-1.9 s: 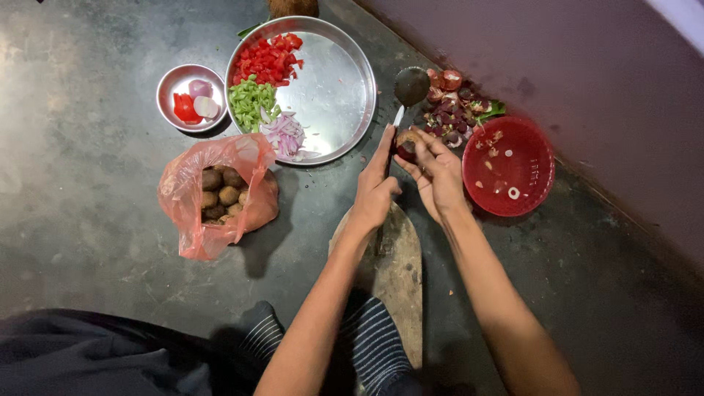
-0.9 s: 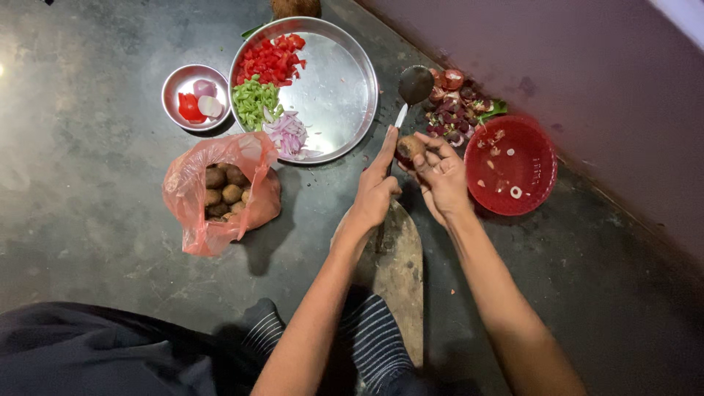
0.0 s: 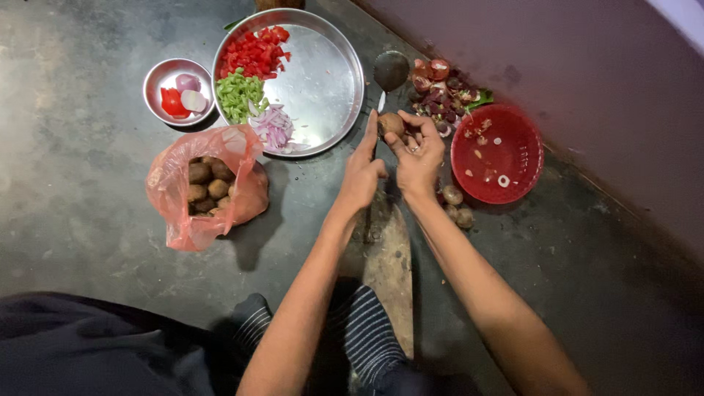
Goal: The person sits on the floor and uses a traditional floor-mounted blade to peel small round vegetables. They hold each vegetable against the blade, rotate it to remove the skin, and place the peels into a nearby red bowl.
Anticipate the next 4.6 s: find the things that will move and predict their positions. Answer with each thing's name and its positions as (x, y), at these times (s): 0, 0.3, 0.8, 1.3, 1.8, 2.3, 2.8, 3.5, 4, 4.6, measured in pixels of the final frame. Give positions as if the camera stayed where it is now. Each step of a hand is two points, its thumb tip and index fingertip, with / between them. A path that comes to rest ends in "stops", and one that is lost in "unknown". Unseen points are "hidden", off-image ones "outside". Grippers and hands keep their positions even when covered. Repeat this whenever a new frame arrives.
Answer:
small round beetroot: (391, 124) (389, 115) (391, 129) (392, 138) (391, 123) (397, 108) (408, 124) (500, 80) (460, 115) (397, 141)
left hand: (380, 167)/(372, 106) (372, 152)/(369, 104) (371, 160)/(372, 111) (374, 172)/(376, 122) (382, 159)/(373, 107) (375, 148)/(374, 103) (402, 132)/(394, 117) (468, 77)/(462, 52) (432, 120)/(428, 95) (372, 162)/(375, 131)
right hand: (385, 133)/(402, 117) (383, 124)/(400, 108) (400, 136)/(400, 114) (390, 148)/(397, 124) (387, 131)/(395, 108) (389, 101)/(395, 86) (424, 125)/(420, 105) (504, 93)/(515, 69) (466, 133)/(470, 99) (398, 149)/(407, 129)

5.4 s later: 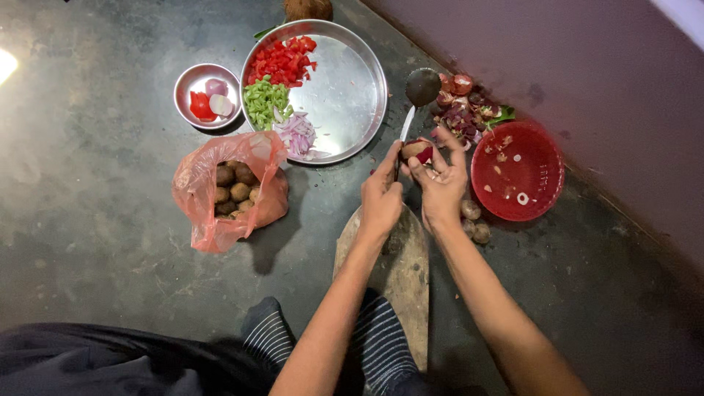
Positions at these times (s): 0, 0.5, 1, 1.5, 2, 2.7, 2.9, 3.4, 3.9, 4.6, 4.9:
small round beetroot: (418, 153) (418, 146) (416, 144) (418, 143) (420, 145) (419, 128) (417, 142) (419, 147) (423, 132) (426, 154) (420, 152)
left hand: (394, 186)/(398, 141) (393, 189)/(397, 142) (394, 182)/(396, 133) (394, 186)/(400, 140) (399, 188)/(400, 133) (396, 185)/(396, 135) (398, 185)/(398, 134) (395, 184)/(403, 134) (400, 175)/(402, 127) (397, 182)/(403, 137) (397, 187)/(401, 137)
right hand: (412, 162)/(437, 136) (413, 154)/(425, 144) (411, 151)/(426, 138) (428, 152)/(432, 131) (415, 152)/(427, 131) (412, 134)/(428, 118) (429, 143)/(431, 132) (417, 152)/(428, 132) (417, 132)/(431, 122) (440, 159)/(429, 138) (425, 163)/(427, 137)

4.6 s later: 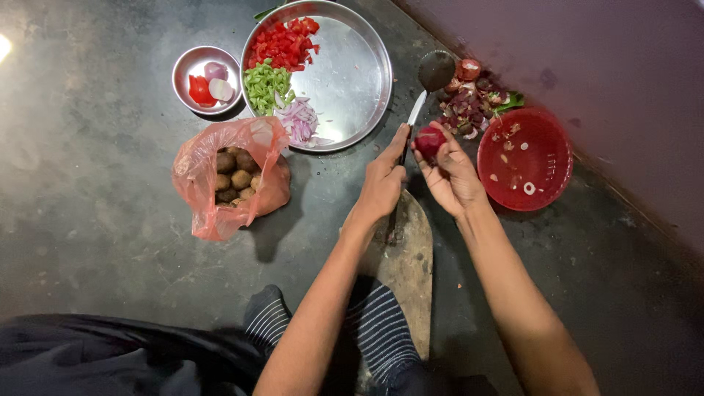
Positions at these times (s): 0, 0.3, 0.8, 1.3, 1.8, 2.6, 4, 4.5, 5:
small round beetroot: (429, 141) (423, 139) (421, 134) (418, 130) (417, 131) (422, 128) (495, 123) (417, 146) (416, 146)
left hand: (398, 170)/(405, 124) (399, 175)/(404, 124) (398, 172)/(403, 121) (398, 166)/(398, 119) (396, 169)/(399, 119) (399, 170)/(401, 124) (461, 143)/(470, 112) (385, 174)/(363, 120) (389, 178)/(364, 118)
right hand: (443, 146)/(432, 124) (428, 150)/(430, 123) (422, 145)/(430, 118) (412, 139)/(426, 115) (423, 142)/(428, 121) (422, 137)/(431, 117) (518, 115)/(499, 104) (421, 152)/(418, 132) (416, 150)/(416, 133)

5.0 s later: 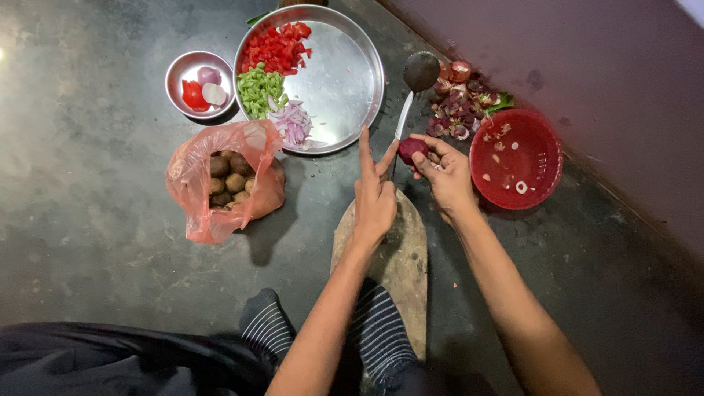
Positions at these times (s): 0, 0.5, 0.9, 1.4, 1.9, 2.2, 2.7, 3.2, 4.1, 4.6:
small round beetroot: (412, 151) (418, 132) (416, 141) (413, 141) (417, 121) (422, 131) (451, 129) (490, 171) (472, 176) (463, 179)
left hand: (387, 183)/(361, 125) (386, 177)/(368, 119) (393, 177)/(394, 128) (391, 180)/(394, 132) (393, 159)/(393, 125) (400, 165)/(396, 131) (409, 163)/(410, 121) (472, 162)/(471, 134) (440, 181)/(443, 163) (435, 177)/(439, 162)
right hand: (413, 155)/(412, 138) (417, 132)/(419, 120) (428, 142)/(422, 130) (410, 153)/(421, 133) (410, 127)/(422, 115) (421, 138)/(428, 123) (451, 138)/(453, 123) (472, 181)/(483, 159) (456, 179)/(456, 170) (465, 218)/(474, 197)

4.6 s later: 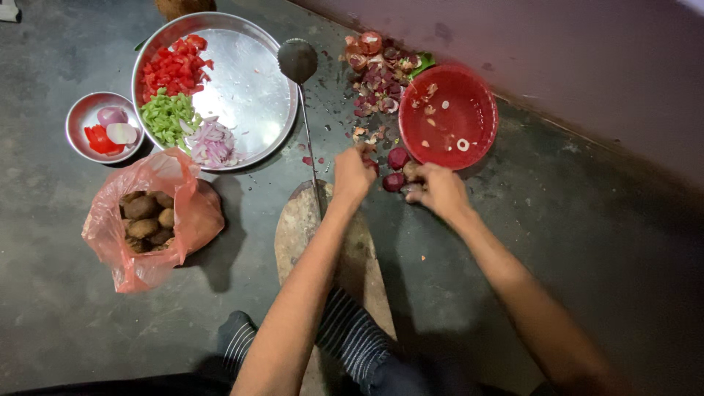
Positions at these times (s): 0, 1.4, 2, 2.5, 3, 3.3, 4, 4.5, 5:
small round beetroot: (414, 187) (325, 153) (331, 148) (332, 123) (346, 112) (342, 121) (333, 142) stops
left hand: (369, 165)/(371, 149) (315, 160)/(295, 135) (318, 145)/(305, 122) (311, 128)/(315, 120) (259, 69)/(256, 63) (349, 37)/(344, 13) (271, 145)/(262, 115) (301, 185)/(276, 136) (306, 186)/(265, 140)
right hand: (409, 200)/(414, 175) (330, 163)/(327, 136) (327, 147)/(328, 127) (335, 123)/(332, 109) (357, 109)/(345, 92) (368, 115)/(363, 93) (344, 143)/(330, 121) (329, 154)/(329, 126) (324, 150)/(331, 124)

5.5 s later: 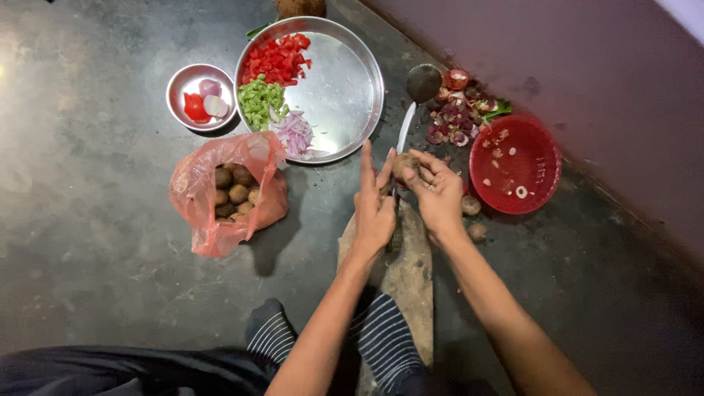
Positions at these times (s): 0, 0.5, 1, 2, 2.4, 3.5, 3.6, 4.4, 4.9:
small round beetroot: (405, 167) (410, 163) (414, 134) (445, 143) (461, 147) (407, 153) (410, 145) (439, 139) (488, 146)
left hand: (388, 193)/(362, 138) (394, 201)/(366, 139) (396, 165)/(370, 103) (501, 96)/(514, 62) (435, 154)/(439, 134) (386, 184)/(361, 130) (386, 181)/(361, 122) (407, 152)/(402, 134) (480, 127)/(495, 89)
right hand: (404, 171)/(410, 150) (413, 163)/(413, 146) (413, 129)/(409, 123) (501, 149)/(487, 136) (471, 164)/(469, 129) (405, 157)/(412, 139) (407, 144)/(415, 133) (457, 140)/(439, 125) (499, 152)/(492, 140)

